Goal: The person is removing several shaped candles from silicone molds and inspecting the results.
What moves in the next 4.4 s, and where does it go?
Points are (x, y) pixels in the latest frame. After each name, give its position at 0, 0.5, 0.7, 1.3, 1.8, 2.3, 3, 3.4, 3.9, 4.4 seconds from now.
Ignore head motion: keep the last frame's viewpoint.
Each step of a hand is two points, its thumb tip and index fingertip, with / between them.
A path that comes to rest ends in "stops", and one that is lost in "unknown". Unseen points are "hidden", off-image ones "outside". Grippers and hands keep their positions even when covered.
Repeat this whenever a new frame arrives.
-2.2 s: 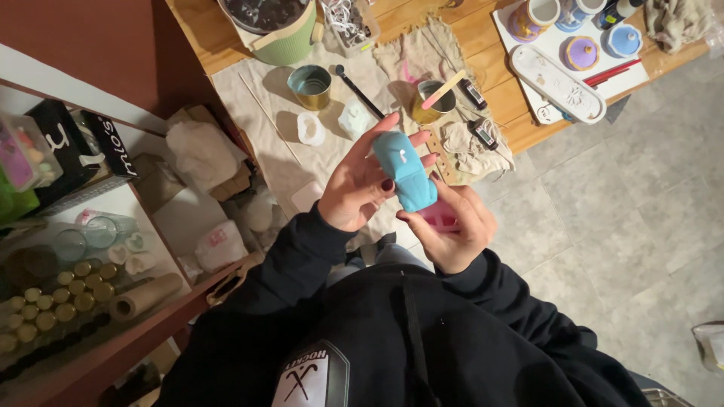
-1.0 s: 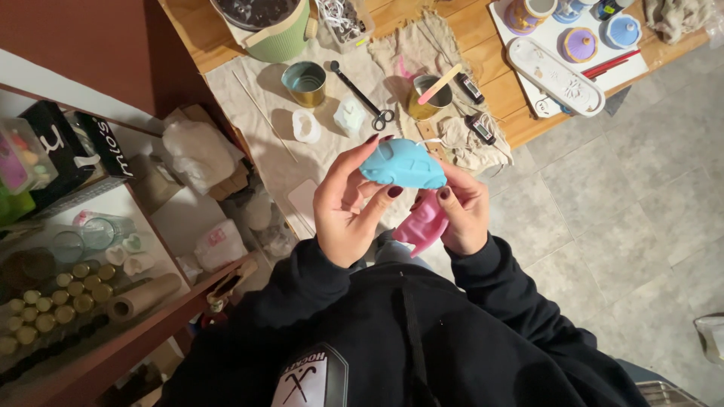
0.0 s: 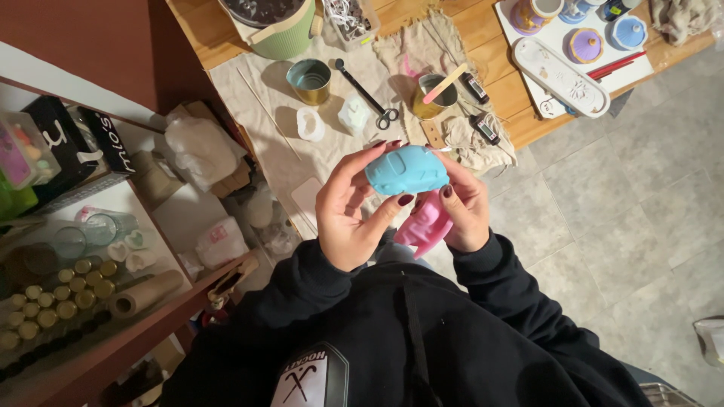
blue car-shaped candle: (406, 171) (419, 166) (421, 169) (423, 172) (426, 177) (413, 180) (359, 179) stops
pink silicone mold: (424, 225) (418, 223) (419, 220) (423, 222) (427, 230) (429, 224) (468, 212) (432, 204) (275, 167) (269, 147)
left hand: (401, 199)/(381, 146) (408, 197)/(394, 154) (402, 190)/(394, 166) (404, 190)/(398, 167) (408, 206)/(397, 177) (394, 205)/(386, 171) (347, 182)/(354, 169) (401, 206)/(417, 198) (267, 168)/(266, 164) (266, 155)/(262, 161)
right hand: (445, 191)/(429, 154) (428, 186)/(424, 161) (428, 188)/(423, 170) (430, 191)/(425, 180) (438, 209)/(426, 182) (426, 213)/(415, 179) (486, 181)/(465, 182) (450, 182)/(426, 170) (409, 167)/(404, 157) (349, 141)/(364, 98)

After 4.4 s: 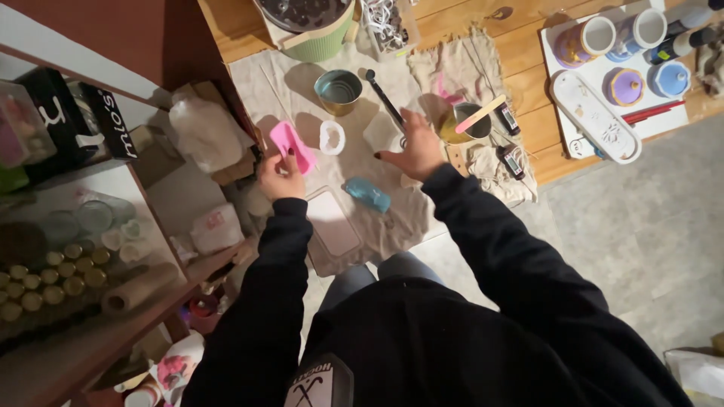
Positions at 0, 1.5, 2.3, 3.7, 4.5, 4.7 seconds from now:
pink silicone mold: (292, 147) (314, 155) stops
translucent silicone mold with mint candle: (384, 133) (409, 159) (439, 244) (441, 248) stops
left hand: (287, 152)/(281, 157) (417, 177)/(402, 131) (441, 262)/(403, 263) (420, 247)/(410, 254) (424, 248)/(406, 256) (418, 247)/(401, 256)
right hand: (378, 154)/(401, 111) (478, 196)/(482, 193) (458, 261)/(451, 221) (449, 275)/(457, 231) (462, 259)/(446, 226) (462, 257)/(444, 227)

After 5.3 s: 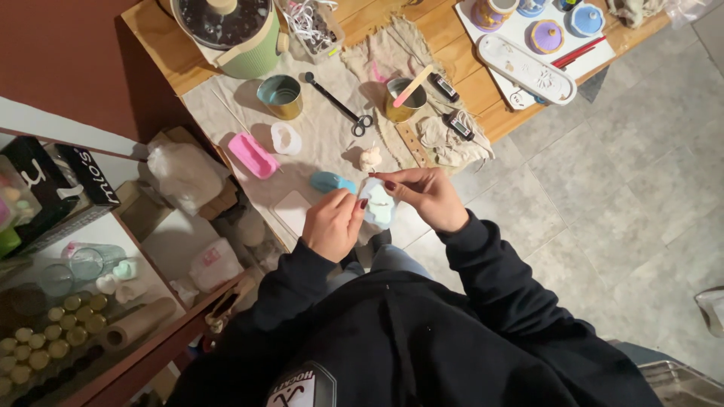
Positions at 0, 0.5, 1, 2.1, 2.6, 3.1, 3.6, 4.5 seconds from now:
translucent silicone mold with mint candle: (377, 202) (369, 182) (370, 165) (417, 151) (354, 155) (346, 162) (346, 171) (333, 164)
left hand: (362, 206)/(353, 208) (355, 181)/(347, 191) (358, 167)/(349, 176) (401, 143)/(396, 154) (339, 154)/(337, 152) (337, 164)/(323, 178) (340, 171)/(326, 175) (312, 163)/(307, 175)
right hand: (390, 190)/(378, 181) (390, 166)/(376, 163) (402, 171)/(392, 156) (443, 168)/(440, 147) (367, 151)/(361, 138) (357, 155)/(352, 146) (354, 158)/(349, 153) (352, 143)/(355, 141)

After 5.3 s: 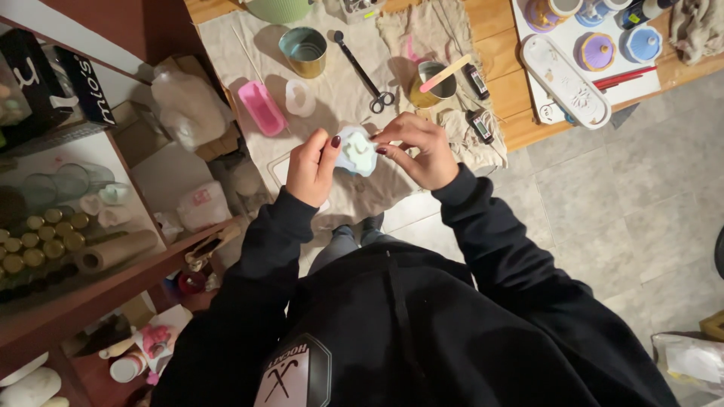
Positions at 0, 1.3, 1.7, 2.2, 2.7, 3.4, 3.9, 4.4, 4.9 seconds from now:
translucent silicone mold with mint candle: (356, 151) (330, 168) (320, 163) (331, 136) (347, 150) (351, 159) (352, 149) (342, 158) (341, 146)
left hand: (336, 139)/(327, 153) (313, 163)/(304, 177) (303, 162)/(297, 176) (315, 136)/(309, 152) (339, 157)/(326, 160) (331, 156)/(322, 161) (312, 153)/(308, 160) (324, 145)/(314, 136) (327, 137)/(331, 125)
right hand: (382, 149)/(375, 134) (387, 124)/(381, 118) (320, 48)/(315, 40) (372, 133)/(362, 122) (366, 163)/(366, 138) (377, 151)/(366, 142) (397, 131)/(394, 134) (362, 130)/(360, 133) (365, 134)/(363, 124)

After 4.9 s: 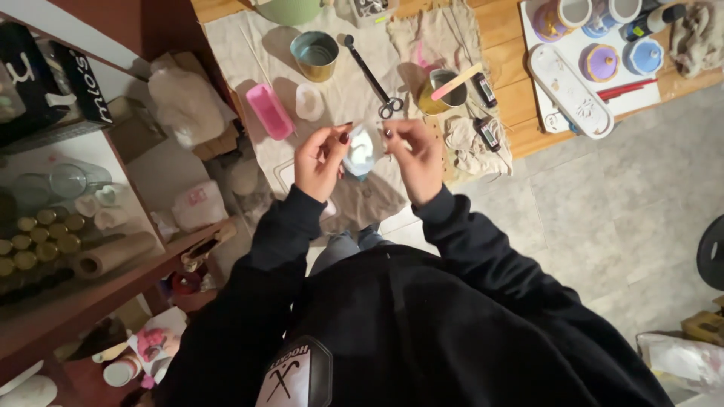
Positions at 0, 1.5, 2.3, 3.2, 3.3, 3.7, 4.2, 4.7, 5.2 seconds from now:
translucent silicone mold with mint candle: (360, 150) (364, 146) (359, 145) (362, 150) (362, 149) (365, 148) (368, 139) (368, 150) (370, 158)
left hand: (347, 141)/(350, 130) (331, 144)/(329, 141) (354, 157)/(347, 130) (351, 157)/(344, 141) (350, 155)/(344, 143) (343, 153)/(342, 140) (332, 152)/(335, 140) (323, 149)/(326, 147) (329, 166)/(334, 145)
right hand: (386, 140)/(383, 130) (392, 141)/(393, 131) (377, 156)/(377, 127) (384, 154)/(379, 145) (385, 153)/(378, 146) (391, 143)/(387, 139) (408, 134)/(405, 131) (414, 137)/(409, 136) (410, 139)/(401, 134)

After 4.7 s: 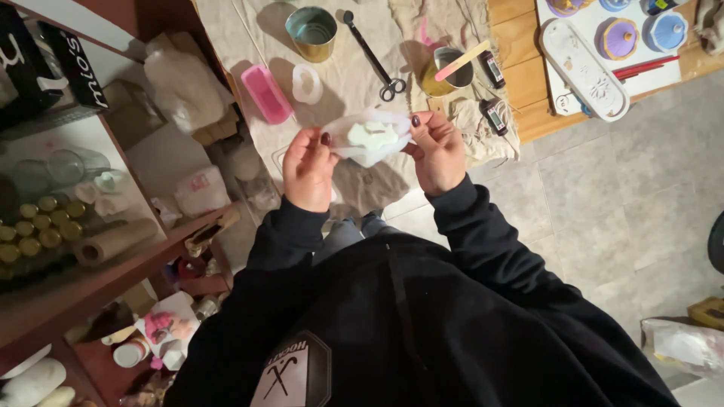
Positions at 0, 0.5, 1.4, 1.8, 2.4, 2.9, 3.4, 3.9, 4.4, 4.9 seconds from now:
translucent silicone mold with mint candle: (369, 138) (371, 147) (362, 148) (372, 155) (365, 169) (368, 170) (422, 141) (389, 146) (382, 154) (389, 161)
left hand: (322, 137)/(325, 135) (328, 155)/(334, 133) (317, 141)/(318, 131) (324, 152)/(331, 140) (329, 181)/(344, 136) (336, 179)/(349, 147) (317, 154)/(326, 124) (388, 157)/(378, 115) (380, 158)/(369, 125) (381, 196)/(372, 135)
right hand: (416, 124)/(411, 123) (413, 126)/(403, 121) (400, 127)/(389, 127) (407, 124)/(396, 124) (405, 174)/(375, 134) (404, 176)/(375, 154) (425, 132)/(407, 117) (408, 134)/(398, 105) (410, 153)/(396, 131) (419, 165)/(394, 125)

